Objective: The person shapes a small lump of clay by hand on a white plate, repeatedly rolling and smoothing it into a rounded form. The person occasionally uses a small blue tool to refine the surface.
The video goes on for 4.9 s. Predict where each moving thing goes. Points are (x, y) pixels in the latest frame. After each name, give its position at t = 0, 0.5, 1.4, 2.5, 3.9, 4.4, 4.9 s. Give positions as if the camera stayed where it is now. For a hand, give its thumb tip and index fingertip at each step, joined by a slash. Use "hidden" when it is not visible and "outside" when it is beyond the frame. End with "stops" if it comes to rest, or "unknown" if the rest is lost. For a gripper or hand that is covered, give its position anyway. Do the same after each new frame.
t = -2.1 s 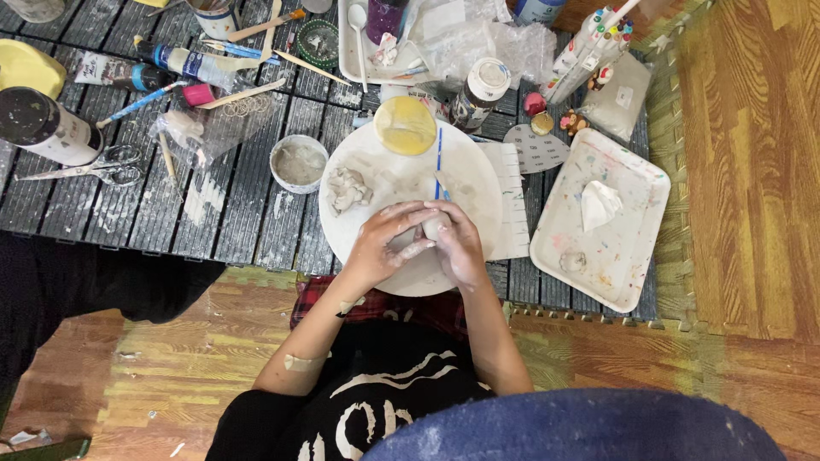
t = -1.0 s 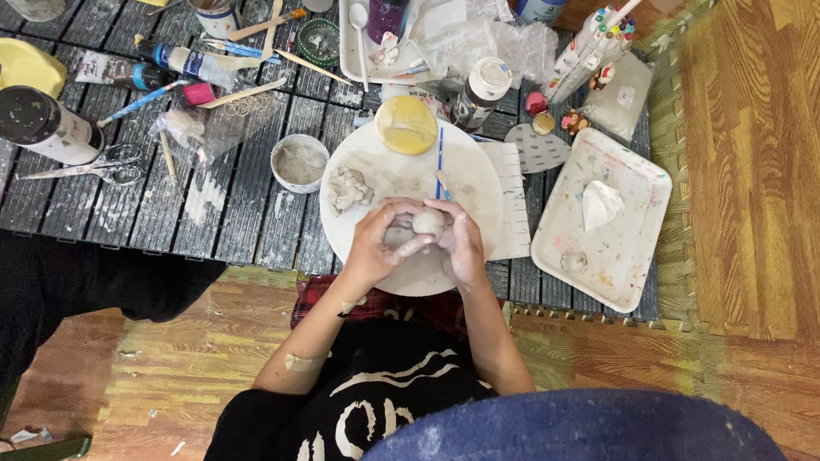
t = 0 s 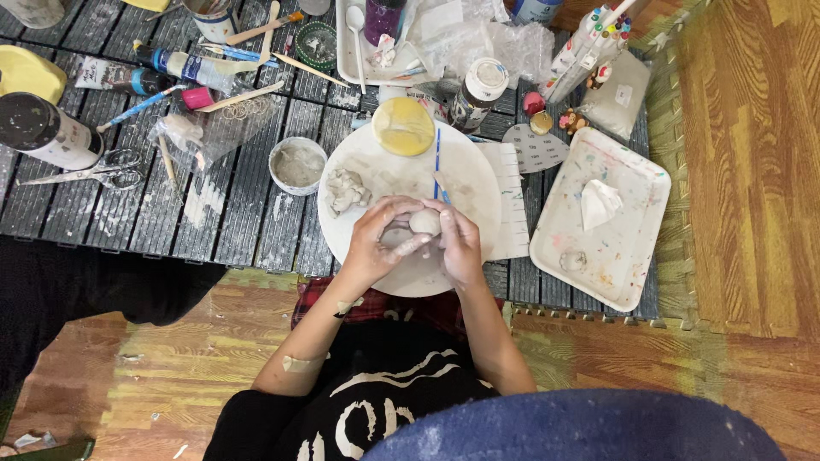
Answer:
left hand: (427, 238)/(421, 205) (429, 246)/(425, 210) (425, 241)/(409, 201) (427, 257)/(423, 220) (424, 251)/(424, 212) (429, 260)/(432, 224) (425, 250)/(428, 212)
right hand: (445, 209)/(424, 200) (454, 206)/(430, 203) (426, 225)/(422, 200) (444, 221)/(426, 217) (444, 225)/(424, 208) (444, 213)/(427, 216) (429, 229)/(423, 206)

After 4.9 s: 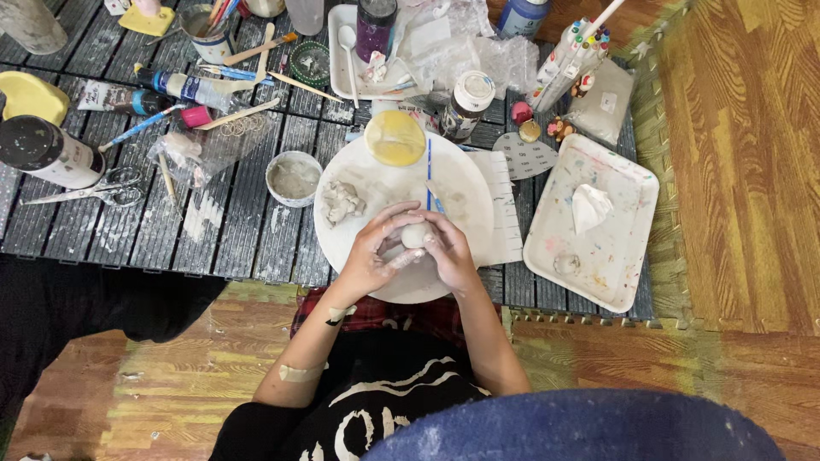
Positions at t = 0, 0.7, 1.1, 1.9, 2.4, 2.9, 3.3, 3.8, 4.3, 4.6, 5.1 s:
smooth grey clay ball: (415, 236) (412, 234) (408, 234) (391, 228) (389, 224) (416, 230) (414, 234) stops
left hand: (421, 256)/(422, 219) (421, 256)/(413, 216) (419, 257)/(410, 215) (392, 229)/(401, 216) (406, 240)/(394, 206) (421, 254)/(413, 213) (418, 255)/(410, 221) (418, 257)/(412, 226) (421, 255)/(410, 219) (421, 258)/(408, 222) (419, 258)/(409, 226)
right hand: (424, 237)/(418, 214) (432, 218)/(410, 209) (422, 233)/(415, 214) (423, 232)/(423, 209) (419, 231)/(414, 207) (414, 237)/(419, 203) (421, 232)/(411, 213) (426, 226)/(408, 218) (421, 234)/(411, 207) (438, 227)/(411, 213) (438, 222)/(410, 213)

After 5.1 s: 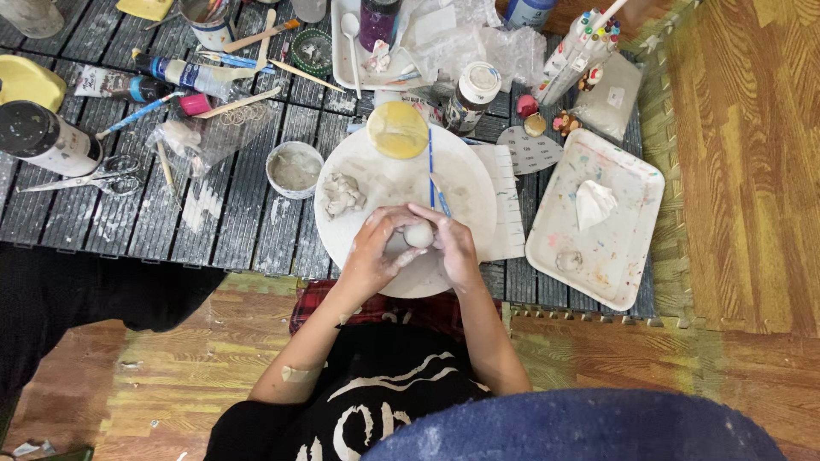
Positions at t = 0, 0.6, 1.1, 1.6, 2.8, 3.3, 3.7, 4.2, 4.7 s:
smooth grey clay ball: (419, 234) (417, 229) (413, 224) (406, 222) (437, 250) (429, 245) (407, 233) (412, 233) (405, 228)
left hand: (423, 253)/(413, 220) (422, 249)/(412, 215) (416, 246)/(410, 206) (402, 229)/(407, 204) (436, 271)/(440, 230) (434, 271)/(427, 226) (425, 265)/(400, 213) (418, 251)/(413, 212) (415, 250)/(404, 208)
right hand: (443, 217)/(414, 207) (438, 221)/(416, 203) (421, 235)/(418, 204) (432, 223)/(419, 200) (467, 200)/(433, 182) (442, 212)/(415, 212) (420, 232)/(402, 211) (417, 232)/(412, 206) (414, 241)/(401, 203)

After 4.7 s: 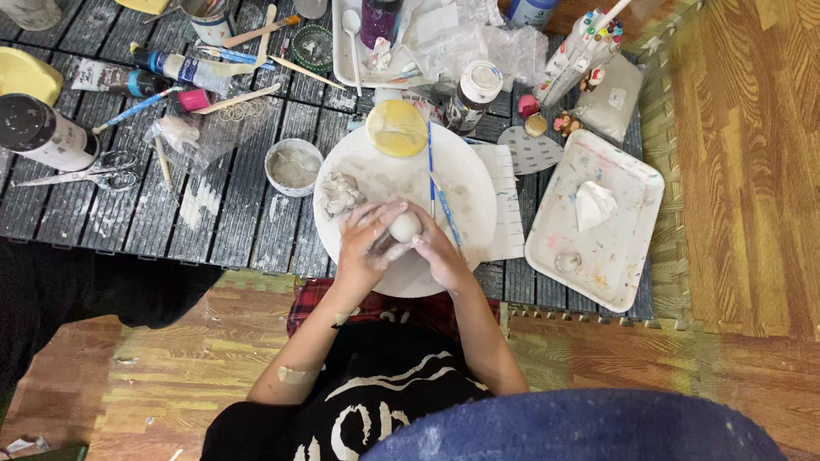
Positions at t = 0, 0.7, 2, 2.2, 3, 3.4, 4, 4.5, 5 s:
right hand: (414, 240)/(401, 202) (407, 249)/(402, 207) (416, 229)/(404, 207) (420, 226)/(406, 202) (423, 228)/(402, 213) (421, 238)/(403, 214) (413, 236)/(406, 207) (423, 228)/(404, 197) (431, 217)/(400, 208)

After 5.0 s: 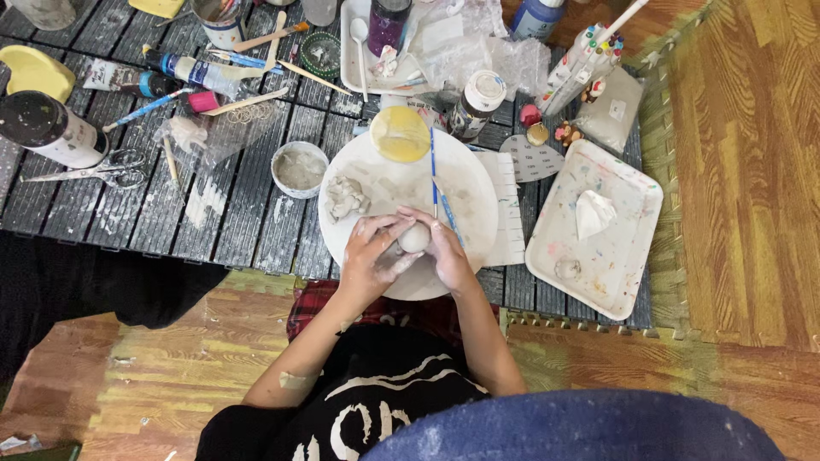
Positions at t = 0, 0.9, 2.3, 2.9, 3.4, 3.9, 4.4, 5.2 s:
smooth grey clay ball: (414, 237) (410, 233) (423, 172) (423, 179) (426, 181) (422, 179) (417, 182) (413, 180)
left hand: (417, 257)/(411, 221) (417, 255)/(412, 215) (429, 193)/(417, 156) (430, 200)/(412, 151) (429, 201)/(402, 153) (425, 200)/(398, 155) (430, 200)/(411, 169) (429, 201)/(410, 169)
right hand: (438, 220)/(406, 211) (416, 241)/(414, 211) (434, 167)/(415, 129) (443, 160)/(415, 146) (445, 155)/(412, 150) (443, 160)/(415, 143) (441, 163)/(410, 150) (443, 166)/(417, 144)

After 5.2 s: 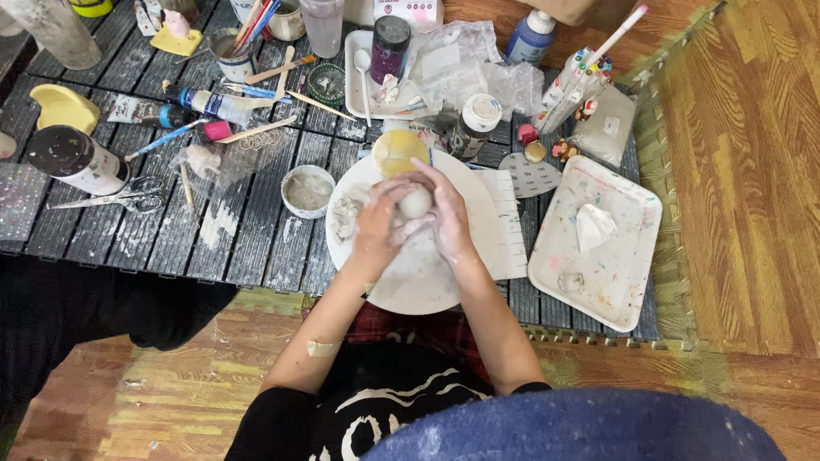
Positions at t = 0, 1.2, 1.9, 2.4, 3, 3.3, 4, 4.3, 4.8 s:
smooth grey clay ball: (414, 201) (410, 207) (411, 208) (291, 213) (340, 214) (369, 211) (403, 216) (401, 216) (398, 212)
rough grey clay lump: (343, 218) (343, 218) (343, 218) (352, 250) (374, 247) (391, 242) (430, 229) (441, 222) (436, 226)
left hand: (430, 220)/(410, 190) (424, 219)/(401, 195) (424, 223)/(405, 196) (315, 212)/(280, 196) (365, 221)/(326, 198) (394, 218)/(359, 195) (414, 226)/(400, 198) stops
right hand: (442, 188)/(417, 168) (427, 184)/(407, 185) (432, 183)/(416, 181) (349, 251)/(345, 232) (374, 252)/(370, 227) (394, 226)/(387, 196) (407, 222)/(413, 204) (427, 206)/(420, 201) (417, 216)/(420, 210)

